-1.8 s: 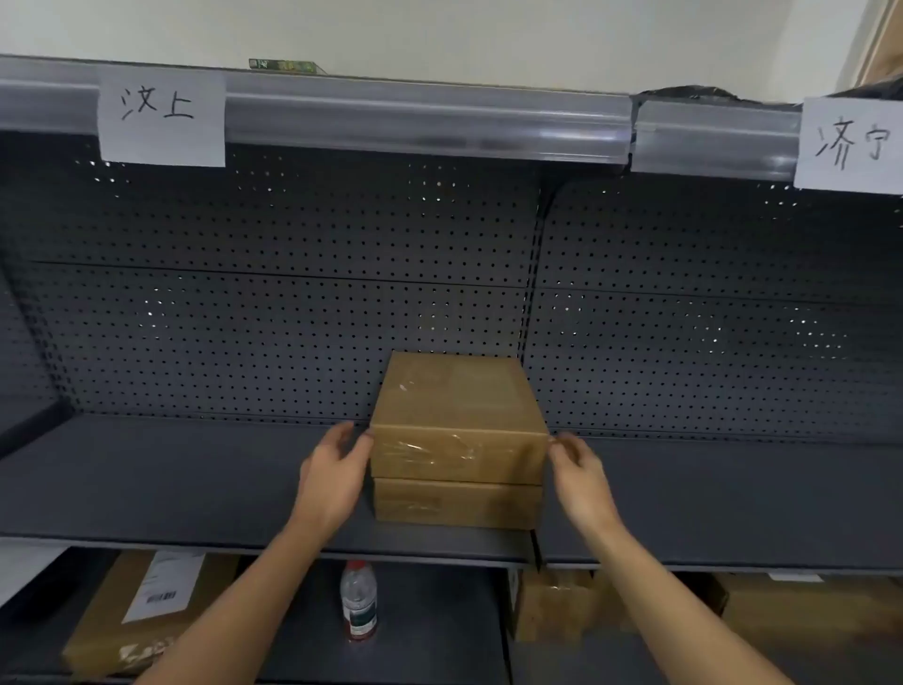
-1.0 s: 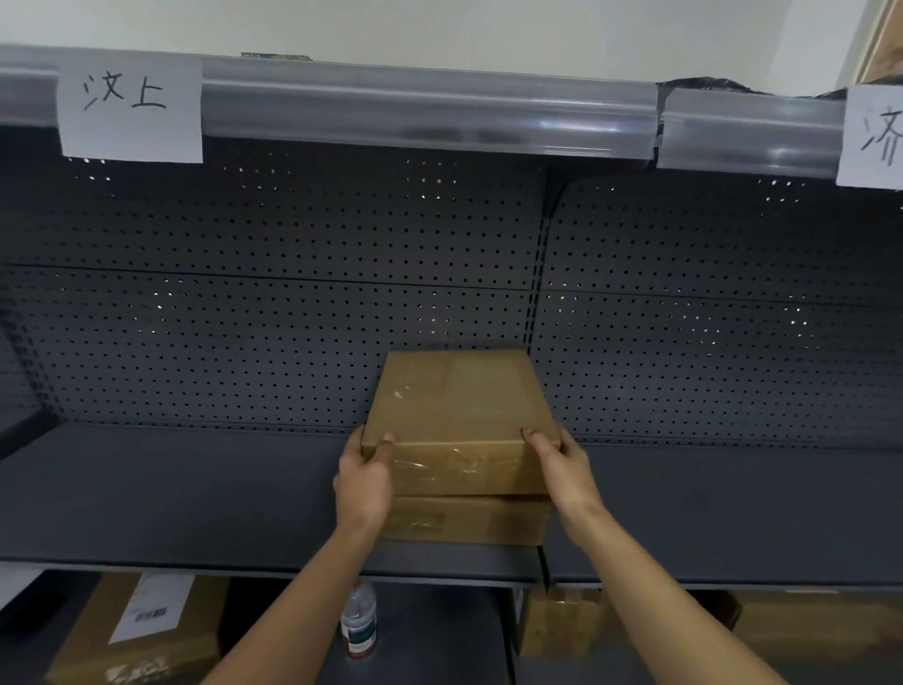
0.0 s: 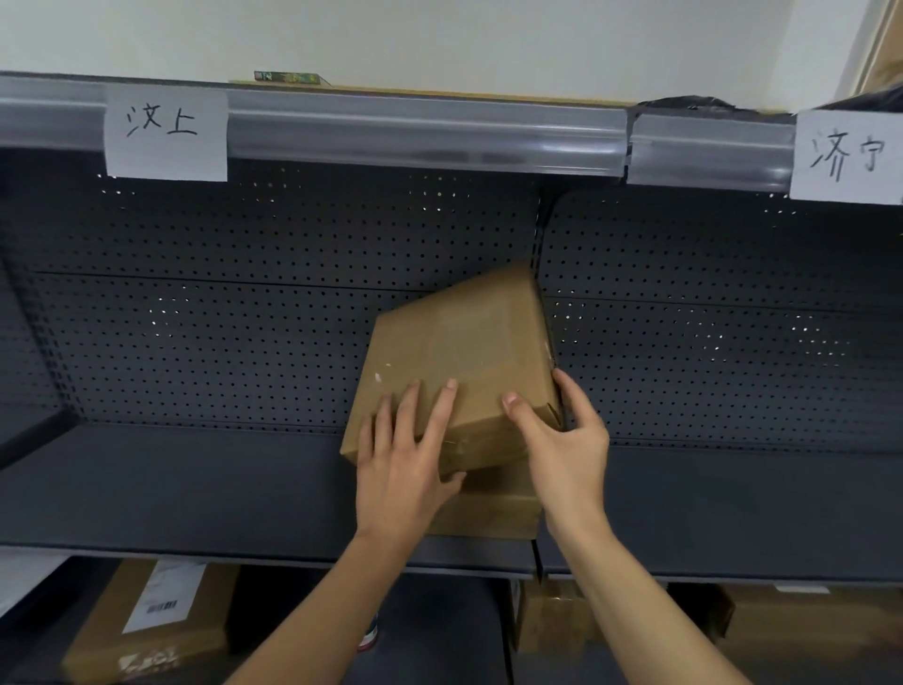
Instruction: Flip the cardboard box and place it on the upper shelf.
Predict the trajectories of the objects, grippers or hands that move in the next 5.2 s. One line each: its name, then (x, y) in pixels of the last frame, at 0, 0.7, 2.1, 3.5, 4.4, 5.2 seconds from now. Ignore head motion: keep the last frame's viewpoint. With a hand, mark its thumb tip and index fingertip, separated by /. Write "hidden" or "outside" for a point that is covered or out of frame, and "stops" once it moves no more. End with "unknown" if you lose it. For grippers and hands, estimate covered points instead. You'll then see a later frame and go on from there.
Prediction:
cardboard box labeled 汶上: (454, 370) (387, 371) (426, 421) outside (198, 44) (221, 66)
left hand: (463, 487)/(442, 383) (438, 444)/(351, 387) (327, 485)/(330, 454) outside outside outside
right hand: (508, 395)/(551, 363) (525, 409)/(544, 386) (534, 456)/(541, 412) (260, 127)/outside outside/(290, 25) outside

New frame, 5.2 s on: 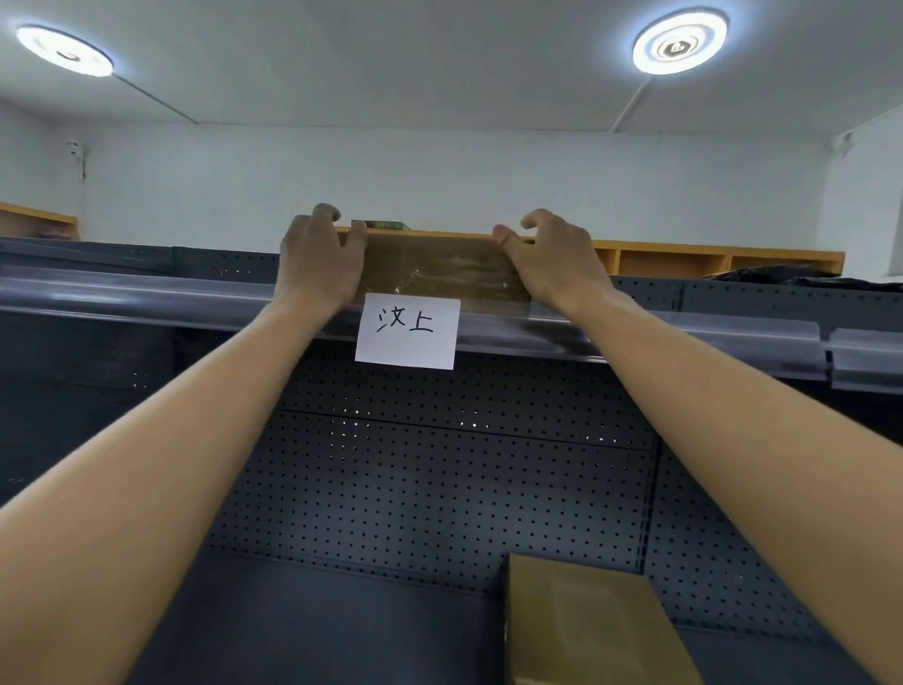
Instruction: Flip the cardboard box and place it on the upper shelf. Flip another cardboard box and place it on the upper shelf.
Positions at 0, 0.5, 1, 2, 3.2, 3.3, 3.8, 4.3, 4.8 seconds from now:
cardboard box labeled 济宁: (593, 628) (593, 628) (605, 659) (623, 611) (609, 617) (613, 621) (642, 638) (668, 662) (731, 610)
left hand: (358, 219)/(336, 211) (468, 520)/(477, 503) (550, 660)/(504, 636) (556, 663)/(557, 647) (613, 649)/(602, 622) (616, 657)/(606, 634) outside/(606, 674) outside/(546, 635) outside/(587, 620)
right hand: (497, 224)/(519, 226) (603, 511)/(589, 488) outside/(705, 683) (716, 672)/(732, 636) outside/(742, 645) outside/(729, 660) outside outside/(788, 684) outside

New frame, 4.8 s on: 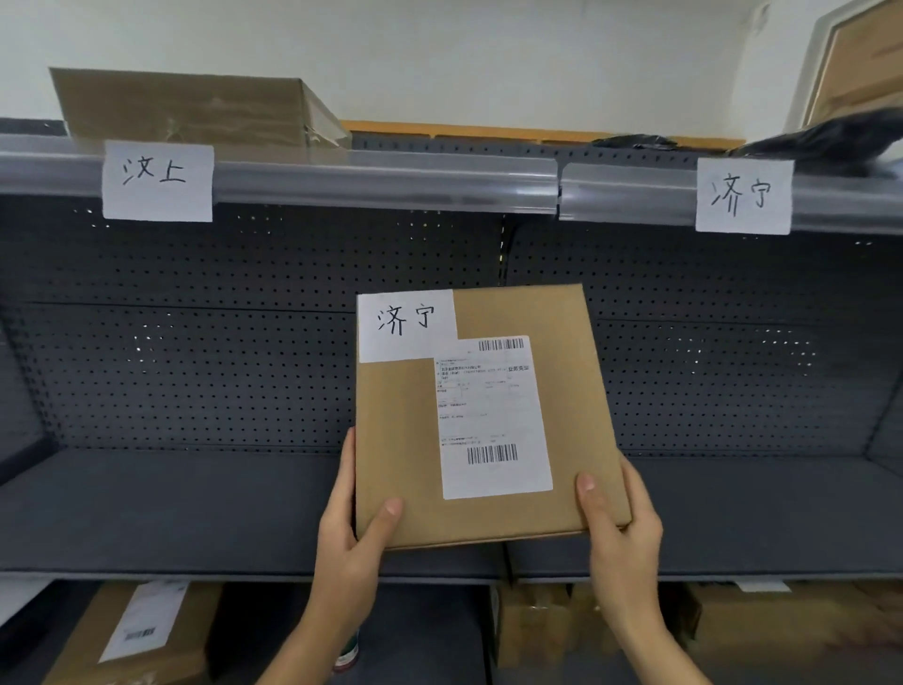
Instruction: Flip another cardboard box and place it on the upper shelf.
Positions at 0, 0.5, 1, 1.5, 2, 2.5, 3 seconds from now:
cardboard box labeled 济宁: (484, 415) (562, 374) (743, 131) (747, 70) (704, 136) (688, 151) (694, 148)
left hand: (398, 497)/(356, 433) (445, 475)/(391, 384) (599, 203)/(547, 133) outside/(648, 22) (669, 66)/(624, 117) (664, 96)/(621, 138) (667, 94)/(611, 120)
right hand: (585, 478)/(593, 446) (697, 477)/(713, 423) outside outside/(894, 23) (797, 68)/(785, 106) (772, 88)/(765, 135) (792, 88)/(790, 121)

